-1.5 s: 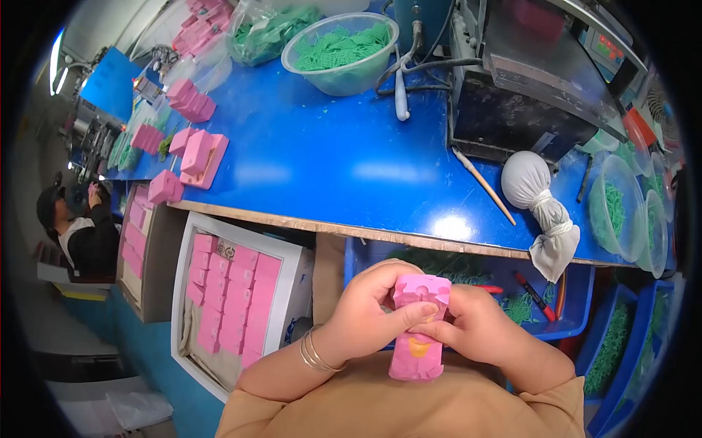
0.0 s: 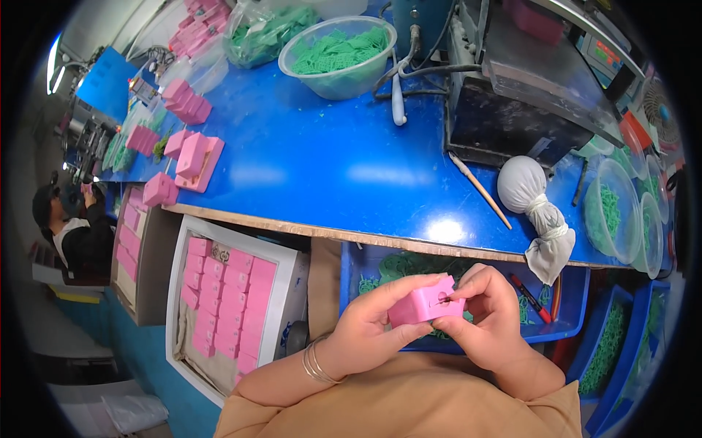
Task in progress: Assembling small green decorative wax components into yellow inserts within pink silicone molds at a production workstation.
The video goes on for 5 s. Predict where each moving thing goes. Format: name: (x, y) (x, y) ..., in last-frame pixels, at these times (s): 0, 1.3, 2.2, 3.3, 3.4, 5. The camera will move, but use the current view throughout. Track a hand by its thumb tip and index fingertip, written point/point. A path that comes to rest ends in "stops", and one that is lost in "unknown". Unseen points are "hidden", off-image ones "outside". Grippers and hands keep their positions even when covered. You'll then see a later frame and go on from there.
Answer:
pink silicone mold: (426, 303) hidden (435, 324) (537, 36) (537, 36) hidden
pink silicone mold: (534, 21) (465, 260) (365, 196) (374, 192) (375, 191) (184, 342)
clear plastic tray: (545, 74) (442, 324) (451, 296) (544, 87) (542, 84) hidden
left hand: (425, 334)/(435, 277) (463, 321)/(467, 184) (416, 345)/(425, 349) (403, 218)/(363, 152) (405, 221)/(363, 149) (230, 338)/(210, 331)
right hand: (428, 328)/(453, 295) (494, 351)/(451, 296) (442, 355)/(423, 349) (616, 137)/(587, 130) (615, 135)/(589, 143) unknown

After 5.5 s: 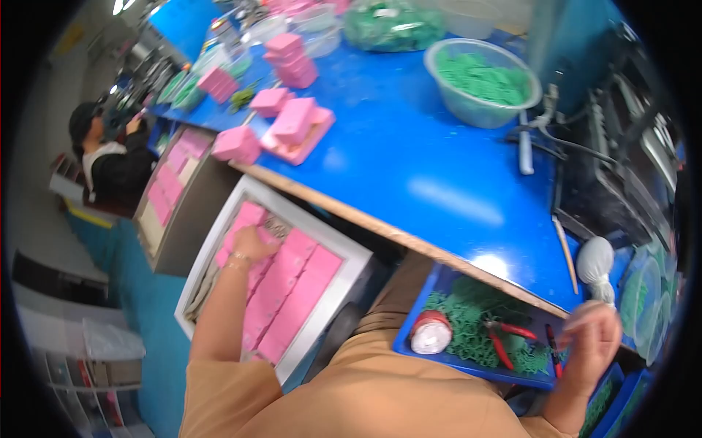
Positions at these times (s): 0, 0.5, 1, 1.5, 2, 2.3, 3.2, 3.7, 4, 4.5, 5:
pink silicone mold with yellow cavity: (261, 238) (363, 275) (482, 350) (491, 311) (512, 341) (503, 386) (479, 340) (478, 330) (484, 323) (490, 324) (498, 326)
yellow insert with pink tab: hidden hidden (507, 349) (542, 308) (564, 256) stops
green wax ring: hidden hidden hidden hidden hidden hidden (477, 342) (475, 329) (480, 331) (487, 334) (490, 333)
left hand: (279, 247)/(256, 231) (355, 279)/(355, 235) (481, 376)/(504, 337) (463, 311)/(484, 270) (490, 381)/(527, 316) (504, 392)/(514, 323) (458, 277)/(492, 299) (457, 263)/(500, 300) (490, 326)/(498, 289) (492, 309)/(501, 285) (492, 310)/(499, 283)
right hand: (587, 316)/(576, 324) (484, 354)/(493, 324) (486, 351)/(485, 348) (554, 304)/(530, 326) (522, 336)/(518, 316) (506, 382)/(511, 360) (485, 354)/(496, 342) (504, 321)/(501, 321) (496, 338)/(503, 330) stops

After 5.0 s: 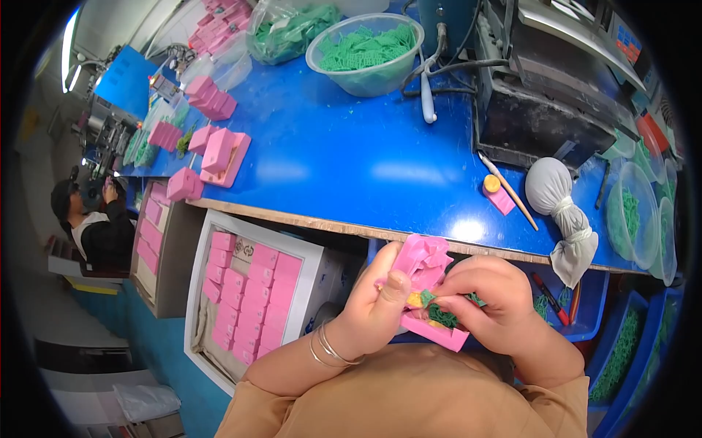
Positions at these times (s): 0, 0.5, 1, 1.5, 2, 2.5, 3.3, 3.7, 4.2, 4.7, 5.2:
pink silicone mold with yellow cavity: (426, 290) (426, 276) (394, 176) stops
green wax ring: (429, 299) (443, 303) (475, 246) (452, 254) (460, 275) (477, 281) (465, 273) (465, 270) (462, 274) (466, 282) (465, 281)
wooden-handled craft knife: (509, 192) (509, 192) (509, 192) (509, 192) (509, 192) (509, 192) (505, 193) (521, 235) (572, 278) (552, 315) (538, 318)
left hand: (396, 274)/(428, 244) (441, 317)/(421, 258) (415, 227)/(398, 174) (458, 273)/(467, 262) (453, 281)/(470, 268) (465, 293)/(484, 258) (465, 287)/(471, 255) (460, 286)/(471, 252) (460, 283)/(472, 259) (460, 289)/(476, 265) (462, 289)/(476, 265)
right hand: (441, 307)/(440, 294) (462, 314)/(463, 298) (482, 264)/(470, 260) (465, 284)/(469, 288) (470, 293)/(477, 297) (481, 284)/(487, 272) (503, 260)/(512, 230) (512, 283)/(515, 264) (531, 268)/(530, 256) (496, 306)/(511, 289) (497, 306)/(510, 290)

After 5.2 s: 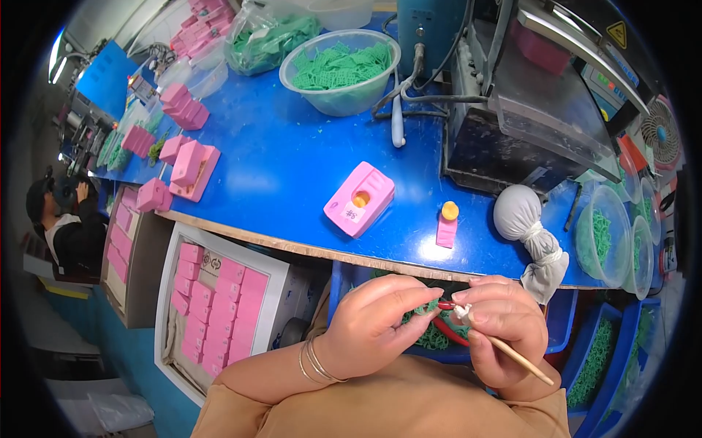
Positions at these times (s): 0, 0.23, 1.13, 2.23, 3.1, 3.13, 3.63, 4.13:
wooden-handled craft knife: (500, 344) (499, 344) (487, 346) (494, 335) (481, 336) (481, 336) (476, 338) (470, 340)
left hand: (426, 312)/(440, 290) (423, 313)/(438, 291) (420, 314)/(436, 291) (416, 314)/(434, 292) (412, 307)/(425, 285) (413, 309)/(423, 285) (406, 305)/(422, 282) (403, 305)/(420, 282)
right hand: (460, 331)/(472, 317) (460, 333)/(472, 323) (452, 334)/(463, 323) (457, 329)/(465, 318) (446, 319)/(452, 311) (447, 319)/(453, 311) (443, 319)/(448, 310) (440, 322)/(445, 313)

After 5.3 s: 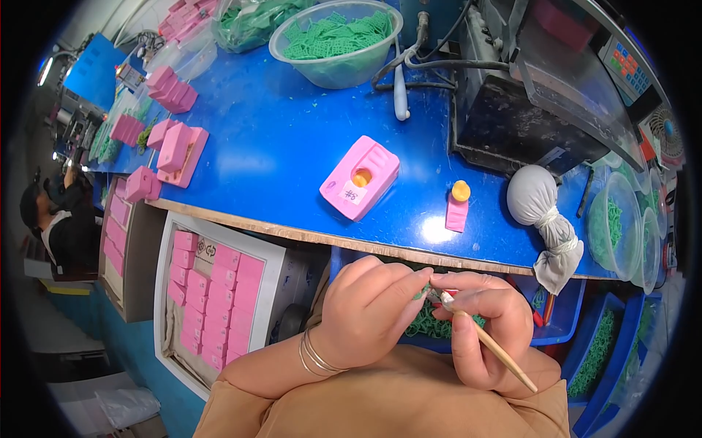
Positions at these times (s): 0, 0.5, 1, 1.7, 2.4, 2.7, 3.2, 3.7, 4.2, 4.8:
green wax ring: (423, 292) (424, 293) (425, 292) (451, 284) (441, 301) (437, 293) (437, 296) stops
wooden-handled craft knife: (486, 339) (482, 341) (500, 316) (484, 308) (499, 309) (488, 351) (480, 353) (481, 350) (485, 345) (488, 348)
left hand: (410, 293)/(428, 271) (409, 295)/(429, 271) (418, 300)/(423, 278) (435, 319)/(425, 264) (424, 318)/(425, 289) (423, 314)/(418, 285) (423, 314)/(422, 283) (422, 315)/(419, 283) (421, 313)/(417, 286) (419, 316)/(411, 287)
right hand: (450, 316)/(457, 307) (449, 315)/(456, 304) (454, 315)/(467, 297) (451, 310)/(460, 303) (468, 316)/(472, 308) (467, 359)/(467, 332) (451, 342)/(456, 327) stops

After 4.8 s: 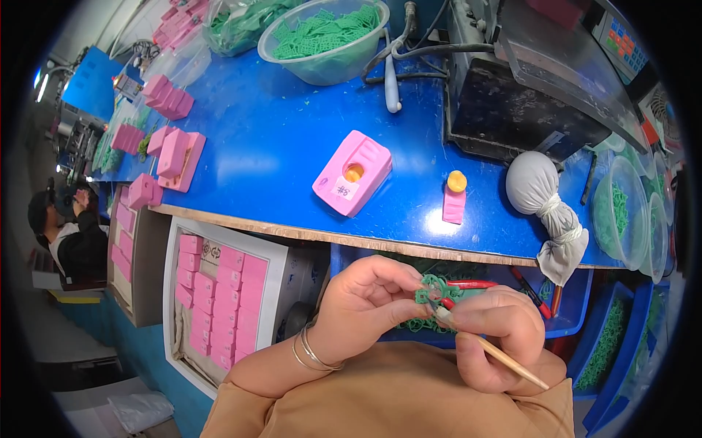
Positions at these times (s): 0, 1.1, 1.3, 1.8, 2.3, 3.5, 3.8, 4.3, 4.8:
pink silicone mold with yellow cavity: (352, 173) (352, 173) (352, 173) (352, 173) (352, 173) (348, 249) (373, 285) (368, 289) (405, 289)
green wax ring: (431, 290) (425, 284) (435, 284) (454, 267) (608, 239) hidden hidden hidden hidden
wooden-handled craft knife: (486, 345) (470, 197) stops
left hand: (419, 312)/(409, 282) (406, 299)/(409, 275) (421, 303)/(414, 275) (409, 308)/(393, 263) (390, 302)/(382, 274) (294, 202)/(370, 215) (327, 234)/(401, 253) (297, 227)/(387, 258) (427, 307)/(424, 264)
right hand: (447, 336)/(456, 320) (502, 253)/(514, 222) (467, 291)/(476, 263) (466, 288)/(475, 276) (606, 251)/(610, 247) (395, 357)/(402, 318) (414, 288)/(407, 258) (415, 284)/(426, 264) (405, 342)/(411, 324)

